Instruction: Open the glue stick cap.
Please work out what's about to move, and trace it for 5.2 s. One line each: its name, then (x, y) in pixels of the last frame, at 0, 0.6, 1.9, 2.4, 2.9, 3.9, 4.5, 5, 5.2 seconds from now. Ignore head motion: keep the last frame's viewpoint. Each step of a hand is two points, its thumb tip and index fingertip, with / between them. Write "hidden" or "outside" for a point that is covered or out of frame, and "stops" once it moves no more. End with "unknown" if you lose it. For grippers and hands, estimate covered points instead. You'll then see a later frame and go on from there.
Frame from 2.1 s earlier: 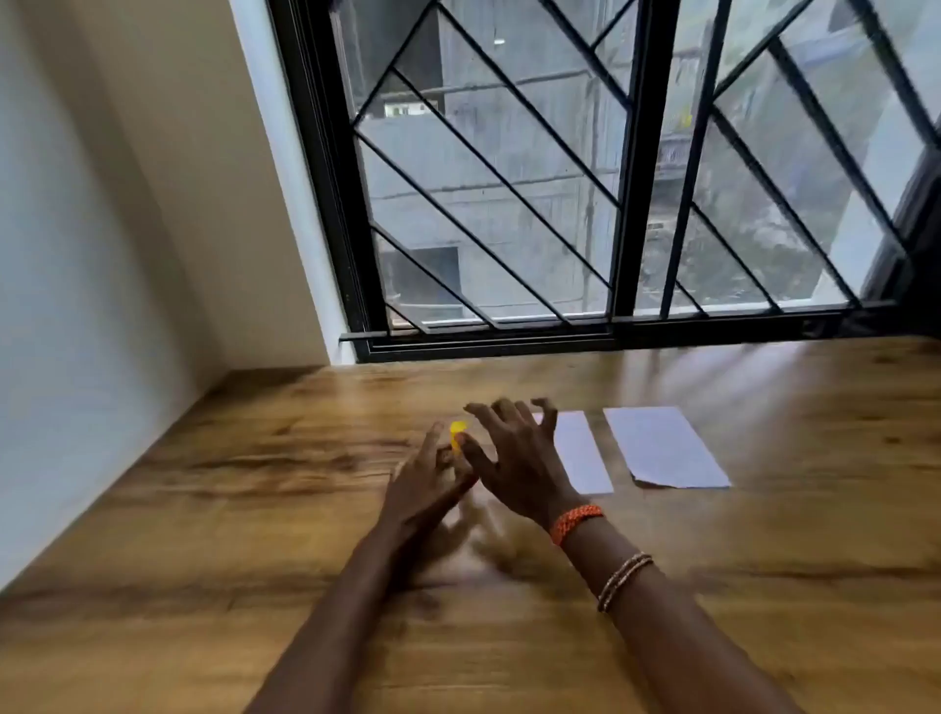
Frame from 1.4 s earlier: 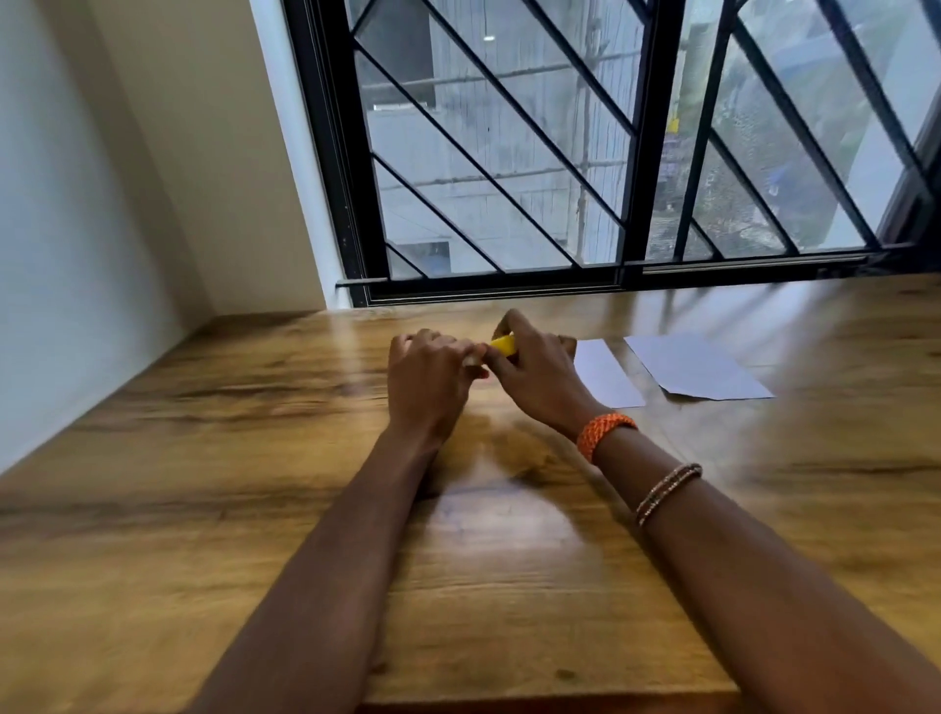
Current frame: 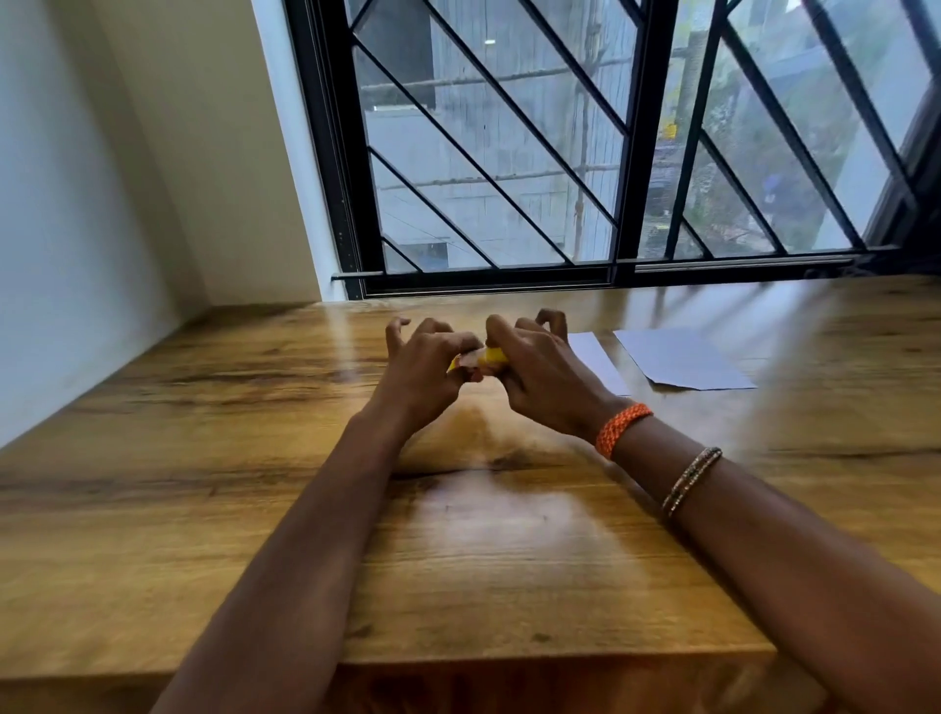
glue stick: (466, 361) (472, 346) (410, 317) (403, 325) (404, 310) (454, 307) (455, 302) (455, 296) (446, 297)
yellow glue stick cap: (494, 358) (491, 346) (436, 363) (424, 381) (412, 398) hidden hidden hidden hidden
left hand: (477, 362)/(484, 340) (478, 346)/(487, 326) (422, 324)/(413, 318) (412, 307)/(416, 335) (419, 293)/(419, 314) (470, 306)/(473, 299) (466, 295)/(470, 296) (481, 282)/(474, 292) (459, 290)/(463, 293)
right hand: (497, 363)/(490, 344) (510, 351)/(485, 332) (416, 372)/(413, 353) (412, 382)/(413, 362) (416, 363)/(451, 318) (482, 296)/(473, 311) (493, 287)/(480, 337) (495, 287)/(482, 340) (471, 306)/(478, 300)

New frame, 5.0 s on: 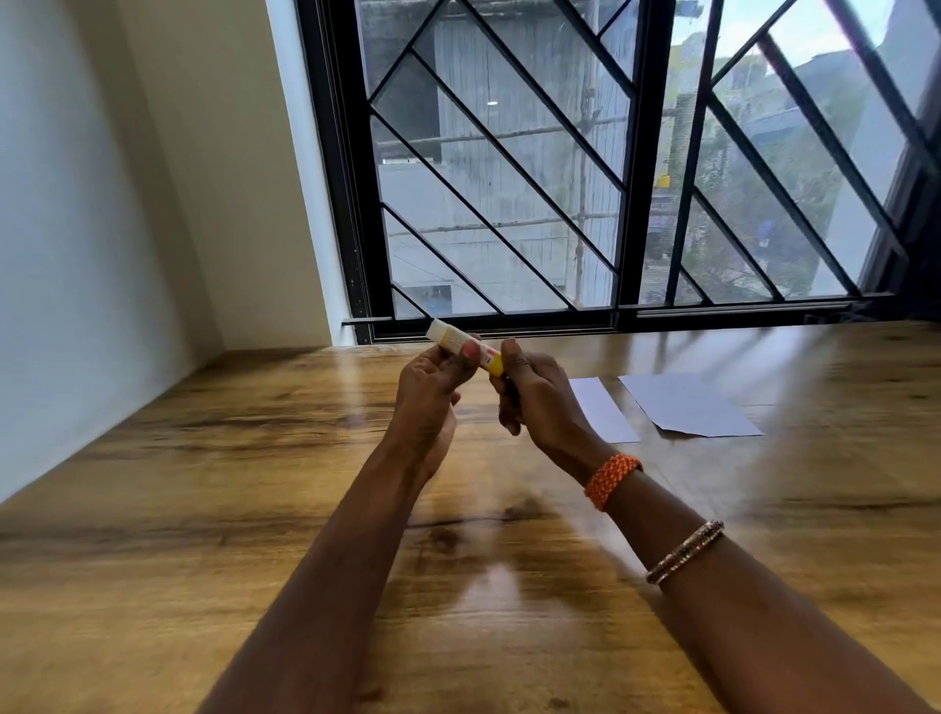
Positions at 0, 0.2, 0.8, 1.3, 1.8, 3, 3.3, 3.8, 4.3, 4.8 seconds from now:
glue stick: (466, 346) (457, 346) (459, 346) (474, 342) (462, 347) (482, 352) (468, 351) (467, 350) (486, 357) (467, 354)
left hand: (493, 335)/(484, 342) (470, 340)/(474, 342) (487, 328)/(485, 333) (495, 346)/(499, 329) (473, 346)/(479, 332) (493, 363)/(503, 341) (480, 355)/(486, 350) (480, 351)/(488, 352) (500, 367)/(509, 351) (480, 354)/(486, 348)
right hand: (504, 337)/(492, 388) (481, 355)/(488, 349) (491, 356)/(495, 352) (516, 327)/(500, 387) (486, 365)/(495, 361) (521, 340)/(496, 386) (488, 366)/(496, 358) (486, 355)/(497, 351) (527, 349)/(499, 393) (495, 363)/(495, 371)

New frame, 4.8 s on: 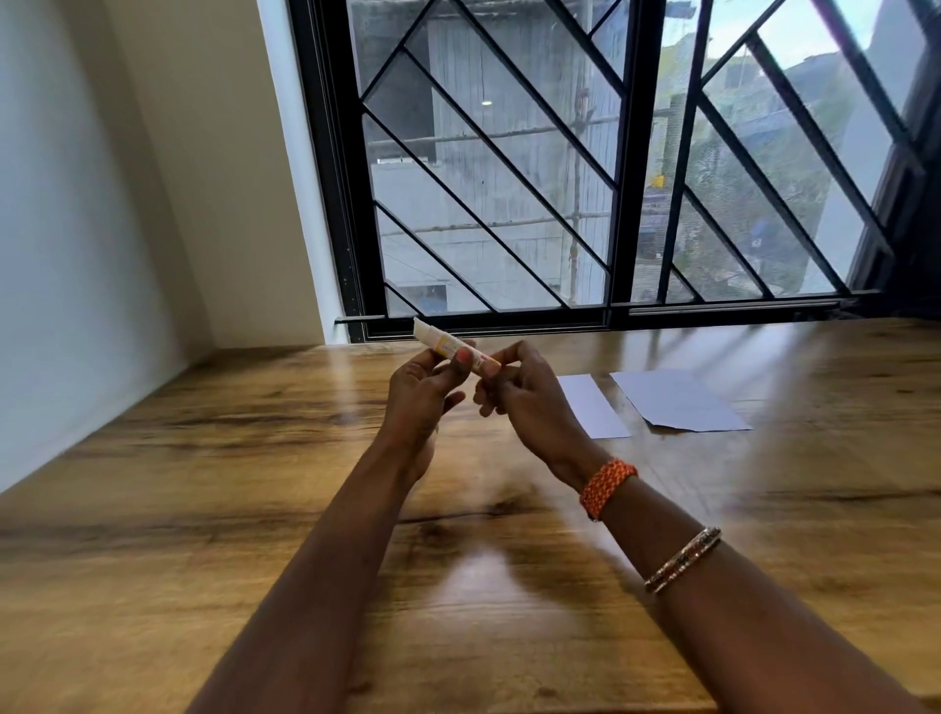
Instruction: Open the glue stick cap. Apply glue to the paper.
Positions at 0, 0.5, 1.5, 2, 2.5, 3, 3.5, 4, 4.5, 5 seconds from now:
glue stick: (457, 350) (453, 353) (453, 356) (453, 356) (494, 356) (609, 333) (587, 350) (542, 389) (542, 402) (526, 414)
white paper sheet: (590, 406) (590, 406) (590, 406) (590, 406) (590, 406) (576, 395) (567, 440) (554, 473) (593, 488) (593, 488)
left hand: (471, 350)/(477, 345) (464, 343)/(473, 353) (470, 358)/(481, 354) (468, 354)/(475, 360) (497, 356)/(486, 384) (591, 410)/(569, 387) (535, 457)/(555, 429) (505, 477)/(496, 465) (523, 497)/(508, 464) (516, 497)/(512, 458)
right hand: (485, 359)/(485, 368) (474, 374)/(486, 357) (489, 356)/(480, 383) (475, 372)/(487, 369) (513, 355)/(489, 358) (608, 325)/(608, 343) (591, 339)/(592, 350) (537, 379)/(538, 387) (523, 404)/(532, 395) (511, 426)/(523, 422)

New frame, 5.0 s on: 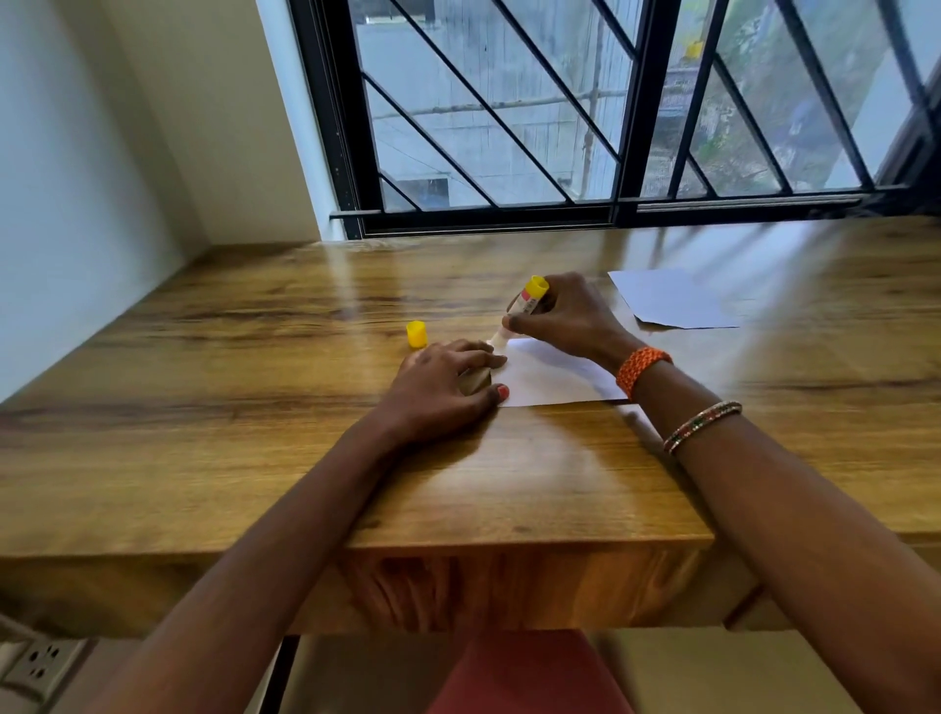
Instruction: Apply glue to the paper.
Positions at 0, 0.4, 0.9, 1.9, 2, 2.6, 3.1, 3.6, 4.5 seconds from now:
glue stick: (519, 309) (515, 309) (539, 307) (617, 310) (628, 310) (649, 307) (653, 310) (669, 332) (717, 318)
white paper sheet: (551, 374) (551, 374) (551, 374) (551, 374) (551, 374) (551, 374) (551, 374) (551, 374) (600, 373)
left hand: (505, 385)/(504, 350) (510, 387)/(503, 356) (509, 387)/(502, 353) (512, 390)/(505, 361) (513, 390)/(504, 360) (516, 380)/(520, 335) (587, 363)/(612, 341) (596, 356)/(610, 339) (567, 374)/(596, 355)
right hand: (505, 321)/(516, 317) (497, 323)/(510, 321) (521, 317)/(541, 320) (600, 318)/(610, 324) (611, 317)/(624, 328) (630, 306)/(643, 322) (633, 308)/(661, 327) (647, 325)/(667, 346) (698, 309)/(698, 323)

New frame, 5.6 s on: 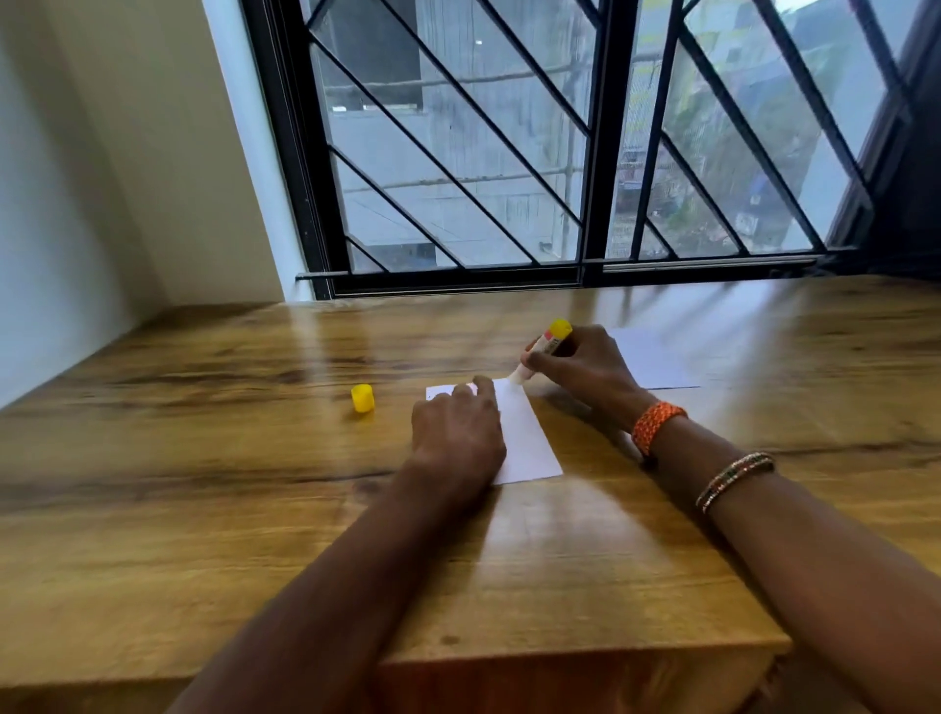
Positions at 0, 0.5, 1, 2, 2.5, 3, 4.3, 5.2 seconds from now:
glue stick: (540, 350) (534, 351) (536, 351) (563, 392) (583, 428) (572, 370) (540, 381) (551, 423)
white paper sheet: (509, 430) (509, 430) (509, 430) (509, 430) (509, 430) (497, 434) (468, 446) (468, 446)
left hand: (492, 403)/(479, 378) (494, 409)/(496, 388) (493, 409)/(496, 391) (486, 408)/(493, 390) (491, 405)/(499, 383) (488, 444)/(484, 407) (485, 422)/(497, 394) (481, 423)/(496, 395)
right hand: (522, 354)/(528, 355) (518, 348)/(529, 351) (520, 349)/(531, 356) (541, 386)/(556, 398) (557, 419)/(561, 433) (550, 360)/(553, 375) (520, 367)/(544, 385) (529, 410)/(544, 429)

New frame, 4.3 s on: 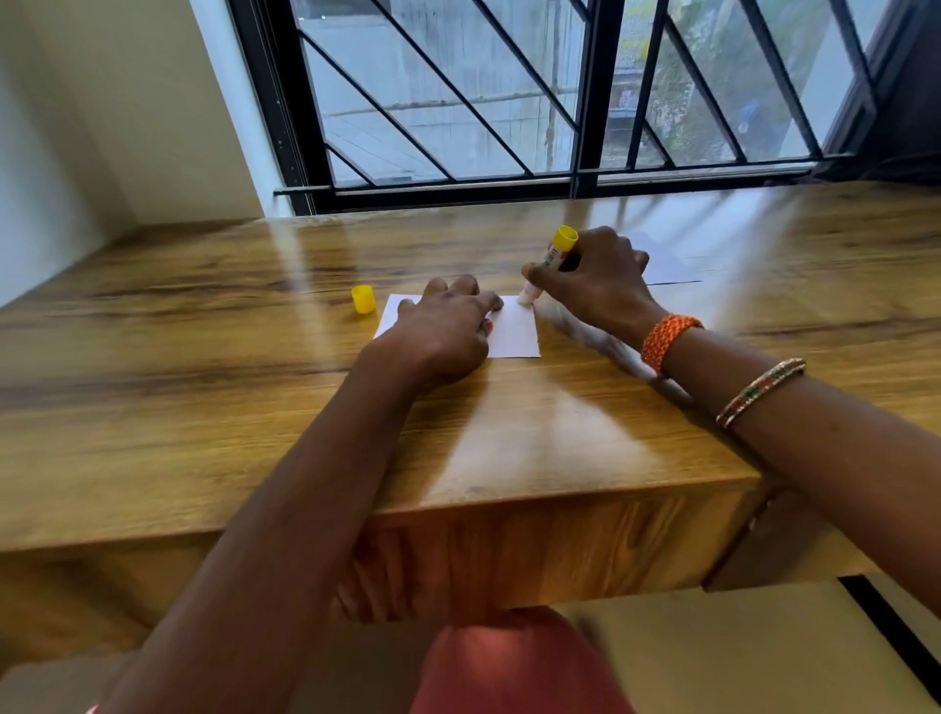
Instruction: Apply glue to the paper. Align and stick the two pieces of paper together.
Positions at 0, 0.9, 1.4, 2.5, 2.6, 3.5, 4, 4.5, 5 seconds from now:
glue stick: (548, 265) (579, 308) (595, 243) (319, 184) (321, 186) (412, 154) stops
white paper sheet: (660, 262) (660, 262) (660, 262) (660, 262) (660, 262) (660, 262) (597, 239) (568, 220) (498, 211)
left hand: (490, 316)/(500, 292) (487, 316)/(500, 292) (487, 322)/(486, 320) (329, 248)/(349, 242) (325, 243)/(345, 239) (517, 261)/(535, 255) (533, 266)/(547, 262) (522, 262)/(506, 200) (442, 247)/(430, 219)
right hand: (524, 259)/(549, 277) (537, 296)/(551, 317) (559, 252)/(564, 261) (383, 260)/(382, 233) (384, 264)/(381, 233) (575, 265)/(588, 243) (594, 277)/(602, 271) (608, 181)/(606, 195) (558, 208)/(550, 205)

